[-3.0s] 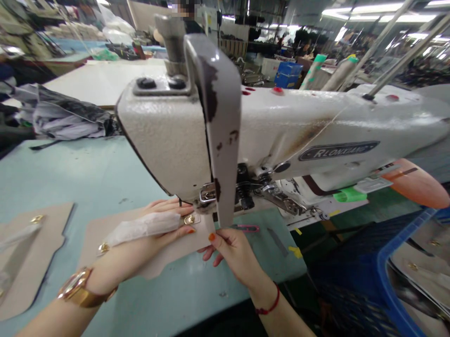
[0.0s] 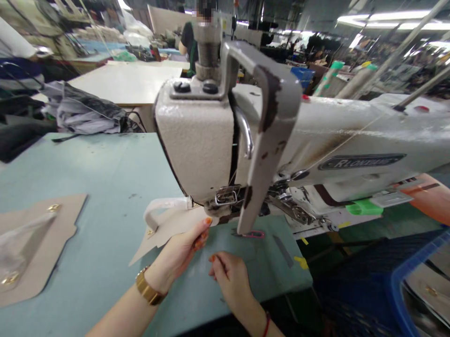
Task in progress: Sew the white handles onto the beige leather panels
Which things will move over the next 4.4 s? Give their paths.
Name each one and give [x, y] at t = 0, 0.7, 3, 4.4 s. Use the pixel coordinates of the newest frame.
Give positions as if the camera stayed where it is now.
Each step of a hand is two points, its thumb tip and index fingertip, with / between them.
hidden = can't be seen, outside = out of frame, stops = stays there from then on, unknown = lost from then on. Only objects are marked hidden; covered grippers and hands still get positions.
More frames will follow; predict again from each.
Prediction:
beige leather panel with white handle: [171, 227] [172, 222] [189, 281] [211, 292]
left hand: [210, 219]/[203, 234] [210, 213]/[203, 225] [211, 213]/[210, 207] [216, 246]/[214, 242]
right hand: [216, 258]/[210, 268] [213, 263]/[209, 272] [208, 224]/[214, 243] [220, 262]/[224, 280]

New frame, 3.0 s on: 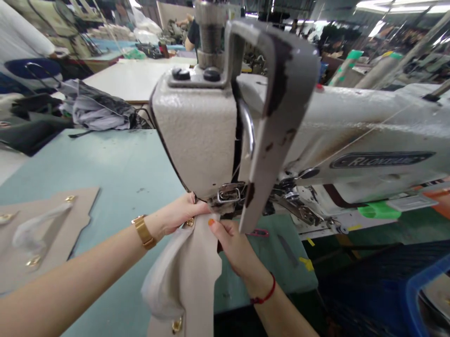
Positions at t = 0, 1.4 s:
beige leather panel with white handle: [191, 276] [213, 288]
left hand: [215, 210]/[213, 204] [218, 243]/[217, 239]
right hand: [211, 220]/[216, 240] [222, 259]/[226, 277]

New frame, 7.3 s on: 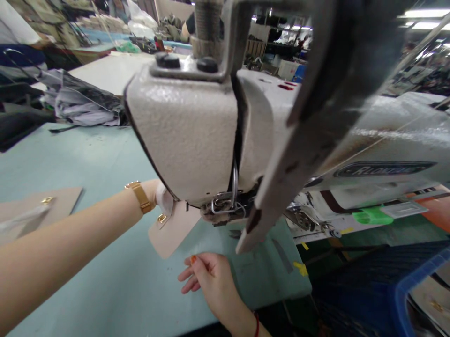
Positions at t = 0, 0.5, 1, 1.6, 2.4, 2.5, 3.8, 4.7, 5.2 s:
beige leather panel with white handle: hidden hidden [191, 240] [195, 242] [195, 240] [195, 240] [200, 233] stops
right hand: [193, 252]/[182, 266] [194, 261]/[189, 268] [218, 235]/[209, 250] [210, 230]/[209, 245] [209, 223]/[210, 242] [209, 224]/[211, 243] [226, 222]/[231, 240] [224, 220]/[223, 235] [215, 223]/[217, 240]

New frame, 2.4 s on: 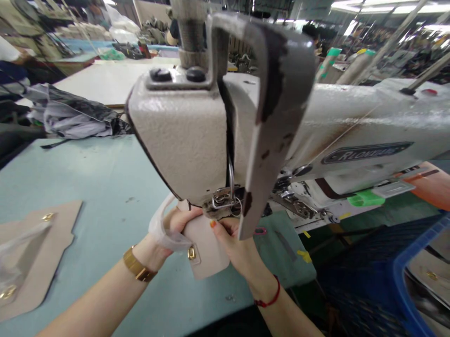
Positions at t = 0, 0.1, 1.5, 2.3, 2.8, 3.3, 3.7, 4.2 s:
beige leather panel with white handle: [200, 239] [200, 238] [204, 231] [204, 228] [203, 229] [192, 228] stops
left hand: [210, 205]/[210, 202] [210, 205]/[209, 202] [215, 215]/[208, 206] [215, 211]/[211, 200] unknown
right hand: [212, 221]/[215, 239] [212, 222]/[216, 240] [228, 219]/[235, 235] [226, 217]/[227, 232] [218, 220]/[222, 237] [213, 233]/[212, 249] [214, 240]/[213, 260] [220, 256]/[214, 271]

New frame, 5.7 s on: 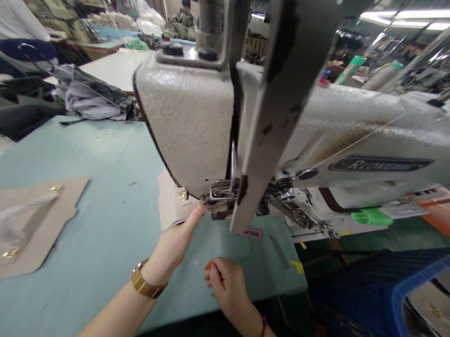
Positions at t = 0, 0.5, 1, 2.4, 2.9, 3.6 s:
beige leather panel with white handle: hidden [171, 213] [173, 212] [155, 222] [165, 214] [168, 212]
right hand: [212, 265]/[205, 274] [224, 238]/[215, 242] [205, 213]/[207, 232] [214, 226]/[205, 249] [212, 211]/[202, 231] [209, 206]/[200, 222]

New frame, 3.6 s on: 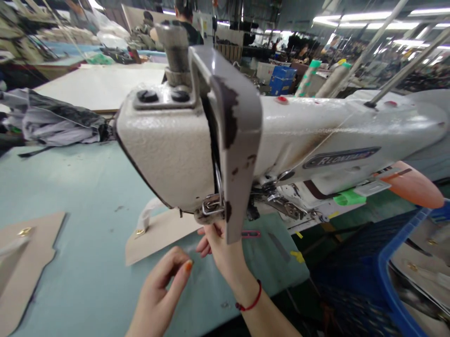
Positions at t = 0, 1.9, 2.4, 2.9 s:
beige leather panel with white handle: [163, 231] [159, 283] [161, 278] [185, 292]
left hand: [189, 255]/[193, 259] [197, 248]/[201, 255] unknown
right hand: [205, 217]/[198, 234] [219, 234]/[209, 234] [195, 229]/[196, 248] [201, 233]/[211, 249]

